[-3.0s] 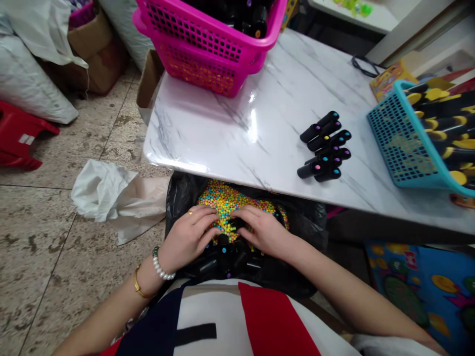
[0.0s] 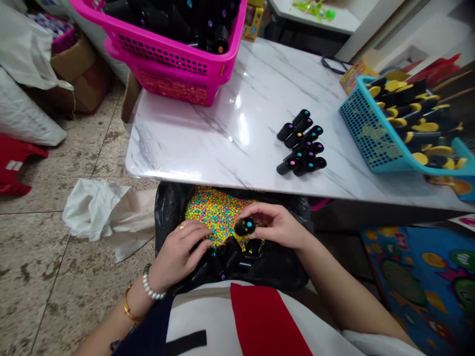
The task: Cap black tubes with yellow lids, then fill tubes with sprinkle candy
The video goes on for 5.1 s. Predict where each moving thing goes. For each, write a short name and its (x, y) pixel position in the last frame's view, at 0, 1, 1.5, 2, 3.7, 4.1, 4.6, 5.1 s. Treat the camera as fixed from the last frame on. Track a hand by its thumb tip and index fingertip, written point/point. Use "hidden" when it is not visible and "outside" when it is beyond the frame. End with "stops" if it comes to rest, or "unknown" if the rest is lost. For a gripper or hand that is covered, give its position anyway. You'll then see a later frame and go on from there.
bunch of black tubes: (301, 144) (301, 144) (302, 146) (297, 143) (299, 123) (301, 122) (299, 120) (302, 110)
left hand: (207, 244)/(215, 235) (287, 189)/(264, 140) (293, 174)/(272, 127) (296, 168)/(283, 120) unknown
right hand: (249, 234)/(241, 218) (306, 182)/(340, 147) (306, 174)/(329, 149) (296, 174)/(332, 137) (298, 147)/(324, 115) (298, 145)/(323, 114) (298, 141)/(320, 109) (299, 132)/(319, 99)

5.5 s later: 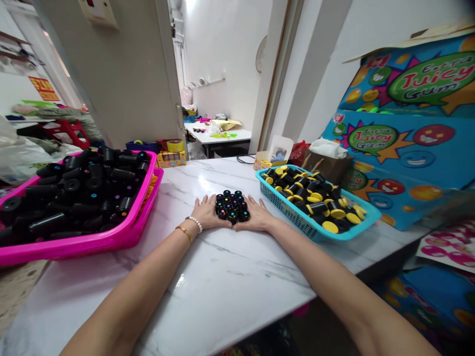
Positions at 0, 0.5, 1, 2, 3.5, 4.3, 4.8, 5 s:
bunch of black tubes: (232, 207) (230, 200) (230, 201) (230, 201) (231, 192) stops
left hand: (232, 225)/(222, 196) (230, 218)/(220, 191) (226, 220)/(217, 190) (223, 173)/(225, 182) (230, 206)/(220, 184) (229, 216)/(215, 190) outside/(202, 301) unknown
right hand: (236, 228)/(239, 194) (234, 220)/(235, 190) (235, 220)/(237, 190) (234, 218)/(239, 189) (233, 208)/(234, 185) (232, 205)/(243, 182) (251, 265)/(248, 229) outside/(241, 331)

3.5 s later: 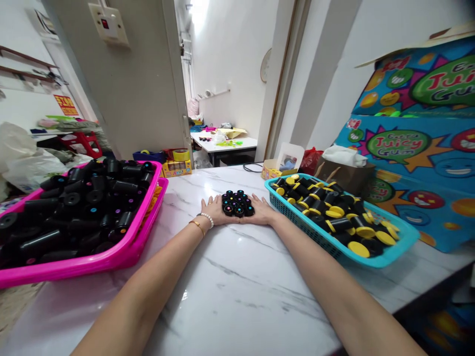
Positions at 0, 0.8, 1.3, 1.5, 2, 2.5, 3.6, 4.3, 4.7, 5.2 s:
black tube with yellow dot: hidden hidden hidden hidden hidden outside outside outside outside (203, 335)
left hand: (237, 219)/(225, 195) (236, 231)/(221, 201) outside/(205, 346) unknown
right hand: (239, 221)/(240, 196) (239, 219)/(250, 192) (263, 293)/(257, 248) outside outside outside outside outside outside outside

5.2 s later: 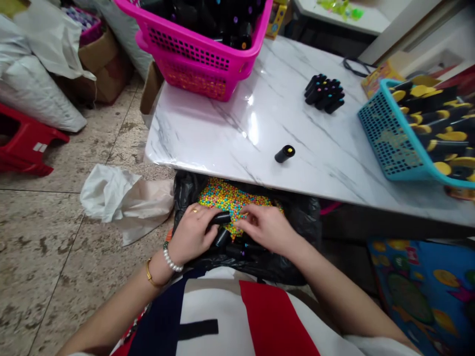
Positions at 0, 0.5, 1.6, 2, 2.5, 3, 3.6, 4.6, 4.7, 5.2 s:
black tube with blue dot: hidden (242, 205) (260, 212) (299, 158) stops
black tube with blue dot: (221, 218) (213, 230) (224, 223) (226, 224) (234, 229) (247, 207) (236, 215) (311, 159) stops
black tube with blue dot: hidden hidden hidden hidden hidden hidden hidden (254, 231) (254, 231) (238, 205)
left hand: (217, 225)/(224, 212) (217, 234)/(219, 216) (221, 229)/(227, 214) (225, 230)/(230, 217) (239, 236)/(234, 206) (217, 227)/(215, 211) (203, 227)/(201, 219) (221, 223)/(219, 210) (223, 220)/(222, 208) (226, 230)/(227, 211)
right hand: (241, 219)/(242, 213) (245, 209)/(237, 200) (262, 218)/(260, 204) (302, 167)/(310, 154) (244, 226)/(231, 216) (247, 211)/(240, 206) (241, 217)/(235, 213) (310, 171)/(319, 159) (310, 174)/(323, 158) (242, 216)/(238, 196)

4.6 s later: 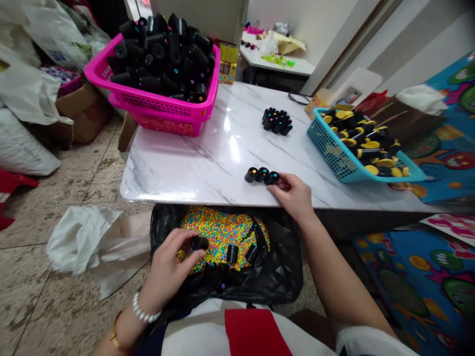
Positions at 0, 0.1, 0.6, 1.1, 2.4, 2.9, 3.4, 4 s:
black tube with blue dot: (232, 254) (232, 254) (217, 231) (222, 232) (263, 191) stops
black tube with blue dot: (199, 243) (202, 245) hidden hidden (209, 244) (221, 248) (220, 243) (221, 241)
left hand: (200, 253)/(198, 240) (202, 250)/(200, 237) (206, 260)/(205, 240) (180, 276)/(188, 263) (211, 250)/(211, 236) (220, 254)/(225, 252) (197, 259)/(200, 244) (216, 261)/(212, 234)
right hand: (274, 189)/(279, 178) (273, 192)/(280, 177) (221, 241)/(216, 221) (230, 238)/(217, 234) (269, 203)/(276, 190) (222, 259)/(215, 240) (214, 247)/(219, 237) (217, 241)/(221, 235)

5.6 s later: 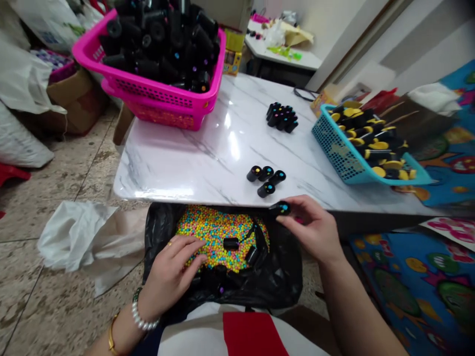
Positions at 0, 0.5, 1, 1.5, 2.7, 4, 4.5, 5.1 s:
black tube with blue dot: (280, 209) (281, 186) stops
black tube with purple dot: (231, 243) (231, 243) (218, 246) (228, 233) (253, 235) (297, 182) (291, 178) (291, 178)
black tube with purple dot: hidden hidden hidden (199, 263) (211, 251) (221, 251) (210, 247) (221, 225)
left hand: (201, 256)/(207, 243) (197, 265)/(202, 252) (202, 281)/(217, 260) (199, 270)/(201, 254) (208, 258)/(214, 243) (219, 259)/(224, 244) (206, 253)/(212, 237) (217, 233)/(222, 218)
right hand: (277, 216)/(279, 203) (280, 210)/(285, 197) (226, 248)/(212, 235) (230, 240)/(224, 232) (257, 239)/(251, 229) (295, 187)/(298, 178) (245, 232)/(240, 227) (288, 197)/(285, 184)

